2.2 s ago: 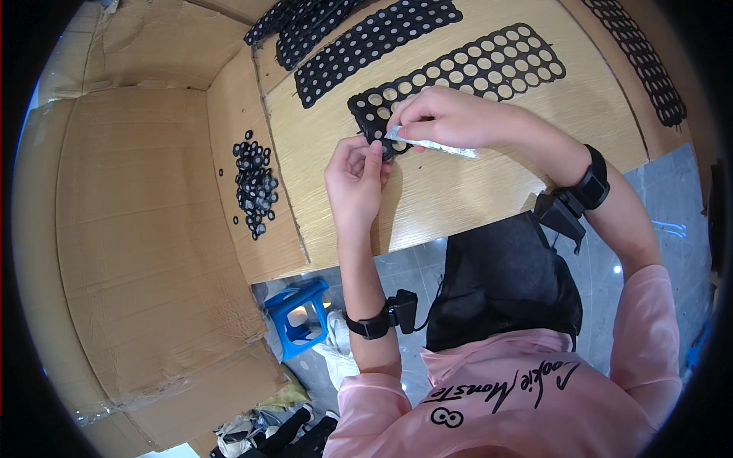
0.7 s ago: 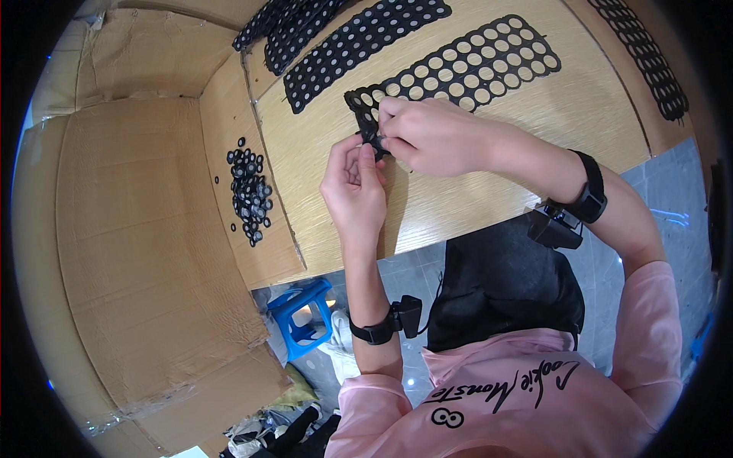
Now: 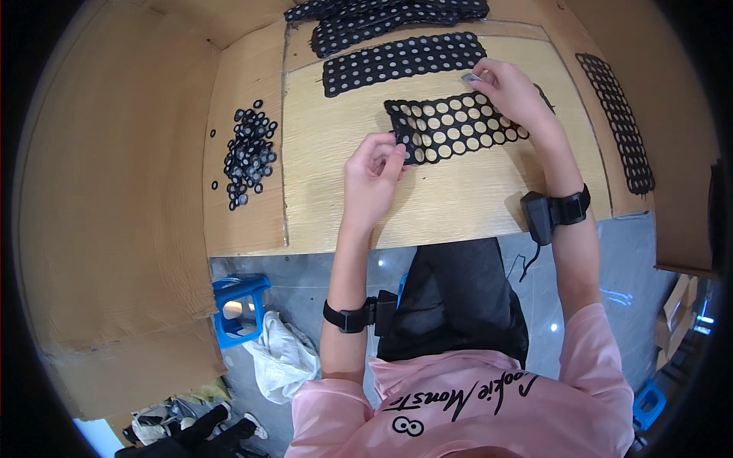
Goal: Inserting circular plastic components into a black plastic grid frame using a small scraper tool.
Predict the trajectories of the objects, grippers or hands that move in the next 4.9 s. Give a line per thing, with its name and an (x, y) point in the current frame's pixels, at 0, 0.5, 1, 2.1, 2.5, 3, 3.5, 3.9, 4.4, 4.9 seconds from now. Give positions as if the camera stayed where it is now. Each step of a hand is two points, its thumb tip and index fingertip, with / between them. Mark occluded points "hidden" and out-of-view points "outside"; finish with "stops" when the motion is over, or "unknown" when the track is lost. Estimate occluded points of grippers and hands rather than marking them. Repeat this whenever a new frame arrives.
black perforated grid sheet: (470, 124) (471, 134) (473, 161) (471, 173) (472, 158) (476, 159) (477, 162) (478, 167) (477, 170) (472, 152)
small black plastic rings: hidden hidden hidden hidden (350, 163) hidden hidden hidden hidden (365, 166)
left hand: (402, 148)/(399, 139) (399, 154)/(400, 149) (390, 148)/(385, 132) (389, 154)/(387, 161) (345, 157)/(348, 157) (401, 156)/(399, 150) (410, 161)/(411, 157) (405, 166)/(410, 165) (397, 159)/(406, 171) (355, 161)/(369, 160)
right hand: (473, 84)/(478, 80) (409, 103)/(402, 98) (410, 135)/(411, 135) (409, 161)/(409, 161) (419, 124)/(423, 137) (415, 142)/(417, 143) (414, 150)/(413, 151) (413, 161)/(415, 160) (416, 169)/(412, 162) (423, 122)/(416, 122)

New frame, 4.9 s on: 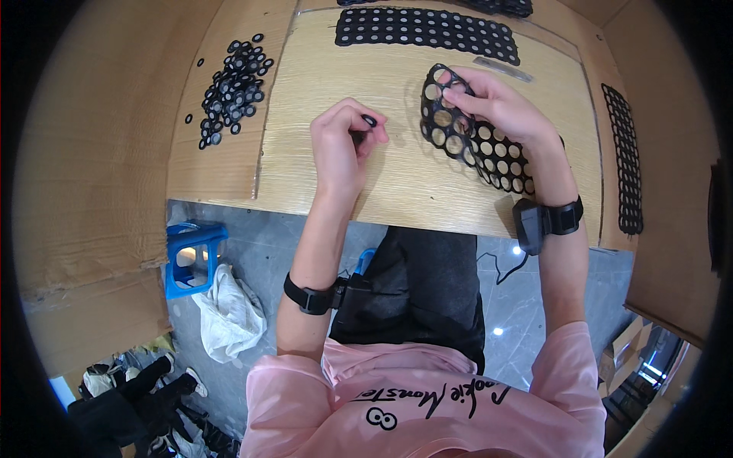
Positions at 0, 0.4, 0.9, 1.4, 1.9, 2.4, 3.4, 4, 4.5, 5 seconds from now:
black perforated grid sheet: (486, 142) (488, 151) (490, 150) (484, 157) (480, 160) (482, 133) (477, 150) (478, 152) stops
small black plastic rings: (365, 126) (380, 132) (398, 144) (386, 144) (380, 139) (355, 125) (384, 141) (382, 146) stops
left hand: (355, 118)/(371, 121) (386, 107)/(389, 122) (417, 138)/(416, 132) (416, 137)/(417, 139) (407, 132)/(404, 145) (350, 115)/(361, 119) (409, 116)/(408, 111) (412, 123)/(415, 119) (419, 132)/(415, 124) (414, 136)/(413, 131)
right hand: (443, 95)/(433, 94) (434, 126)/(433, 113) (433, 113)/(432, 99) (422, 129)/(422, 110) (415, 134)/(417, 116) (452, 72)/(447, 74) (434, 105)/(431, 78) (431, 118)/(424, 86) (432, 119)/(424, 82) (431, 133)/(424, 87)

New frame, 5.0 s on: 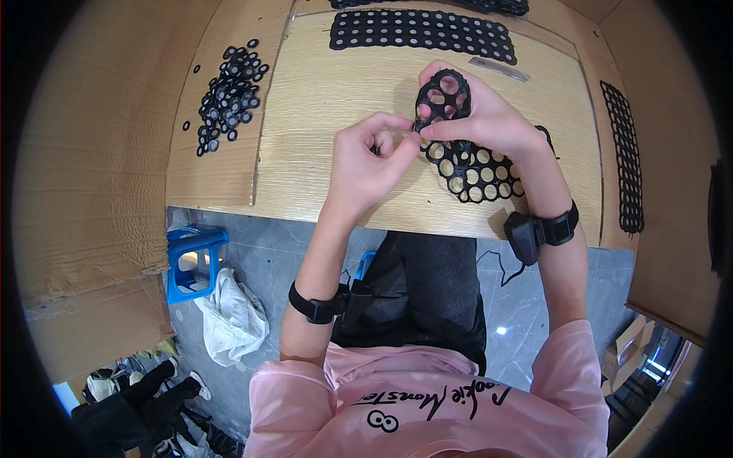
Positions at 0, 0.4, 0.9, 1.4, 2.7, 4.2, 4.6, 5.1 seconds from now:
black perforated grid sheet: (475, 159) (476, 169) (474, 168) (501, 132) (635, 167) stops
black sheet with grey dots: (424, 30) (424, 30) (424, 30) (424, 30) (424, 30) (443, 110) (442, 114) (475, 128)
small silver scraper blade: (499, 69) (499, 69) (499, 69) (499, 69) (499, 69) (545, 110) (497, 64) (547, 100)
small black plastic rings: (376, 149) (381, 151) (376, 147) (388, 127) hidden hidden hidden hidden
left hand: (410, 139)/(409, 134) (412, 151)/(408, 153) (397, 140)/(400, 153) (373, 120)/(385, 127) (323, 49)/(311, 50) (376, 127)/(360, 118) (371, 128)/(357, 122) (395, 103)/(385, 91)
right hand: (426, 136)/(419, 90) (427, 157)/(416, 119) (430, 168)/(425, 127) (486, 116)/(486, 70) (545, 79)/(545, 65) (545, 87)/(527, 84) (491, 50)/(489, 58) (536, 71)/(529, 89)

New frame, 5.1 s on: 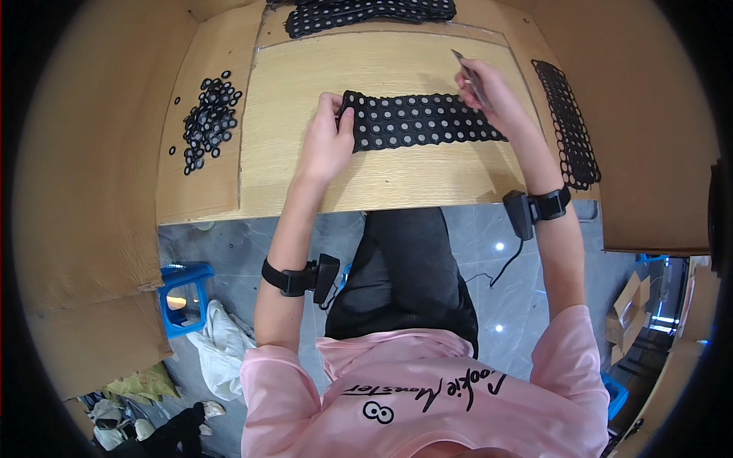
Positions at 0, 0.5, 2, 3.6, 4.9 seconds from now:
small silver scraper blade: (473, 81) (390, 93) (371, 123) (402, 115) (390, 122)
right hand: (465, 63)/(461, 79) (374, 70)/(368, 86) (356, 104)/(366, 108) (383, 98)/(393, 110) (373, 103)/(381, 109)

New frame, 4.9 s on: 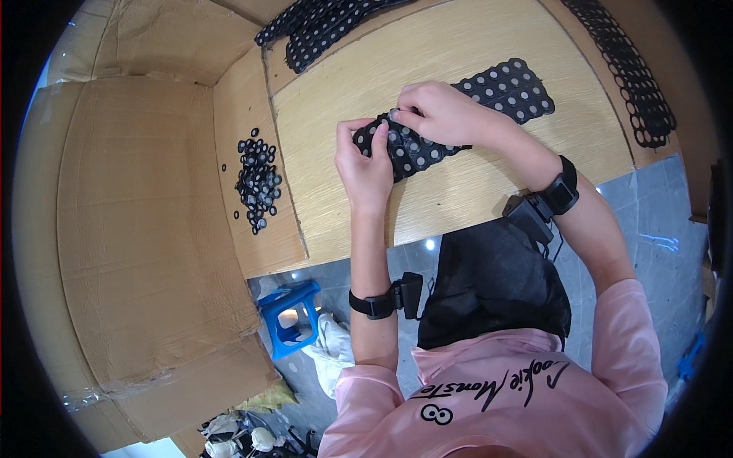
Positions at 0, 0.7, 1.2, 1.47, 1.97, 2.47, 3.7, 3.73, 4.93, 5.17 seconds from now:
black sheet with grey dots: (456, 120) (449, 125) (457, 121) (458, 121) (458, 120) (452, 117) (445, 120) stops
small silver scraper blade: (426, 127) (442, 119) (440, 126) (440, 128) (436, 124) (446, 108) hidden hidden (454, 115) (450, 115)
left hand: (384, 125)/(371, 125) (390, 125)/(378, 115) (390, 120)/(381, 117) (388, 119)/(376, 119) (389, 118)/(376, 119) (400, 111)/(388, 104) stops
right hand: (398, 117)/(412, 116) (413, 109)/(426, 115) (412, 115)/(434, 116) (412, 116)/(432, 116) (409, 107)/(421, 104) (415, 91)/(427, 105) (417, 101)/(429, 103) (416, 100)/(428, 102) (423, 105)/(443, 106) (422, 105)/(437, 105)

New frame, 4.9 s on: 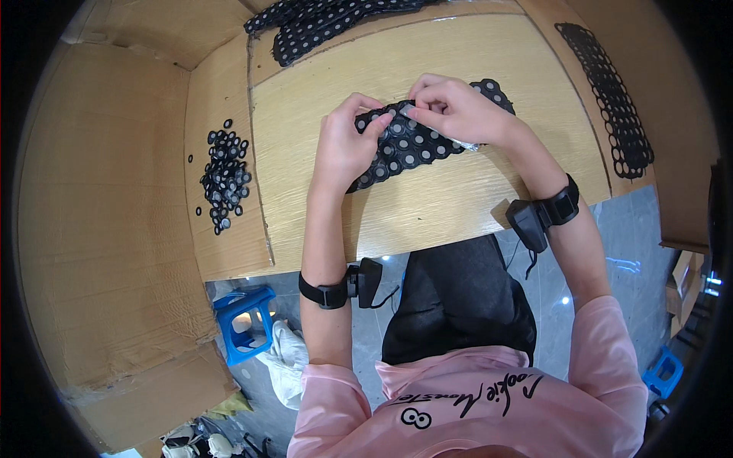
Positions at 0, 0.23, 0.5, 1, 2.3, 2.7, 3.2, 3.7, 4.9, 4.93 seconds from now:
black sheet with grey dots: (424, 135) (427, 135) (429, 133) (410, 135) (407, 132) (400, 135) (398, 134) (398, 131) (387, 144) (387, 144)
small silver scraper blade: (442, 129) (438, 129) (440, 125) (444, 117) hidden (443, 112) (442, 121) hidden (444, 123) (444, 123)
left hand: (389, 118)/(378, 111) (391, 117)/(376, 105) (395, 120)/(380, 101) (397, 117)/(389, 104) (398, 111)/(383, 87) (392, 111)/(384, 104) (395, 107)/(384, 100) (396, 109)/(382, 89) (392, 114)/(384, 108) (392, 114)/(384, 108)
right hand: (412, 116)/(431, 119) (411, 115)/(425, 118) (409, 108)/(416, 108) (417, 93)/(427, 108) (411, 99)/(426, 102) (415, 90)/(425, 106) (415, 104)/(438, 114) (411, 105)/(427, 112) (415, 104)/(435, 116) (416, 106)/(437, 115)

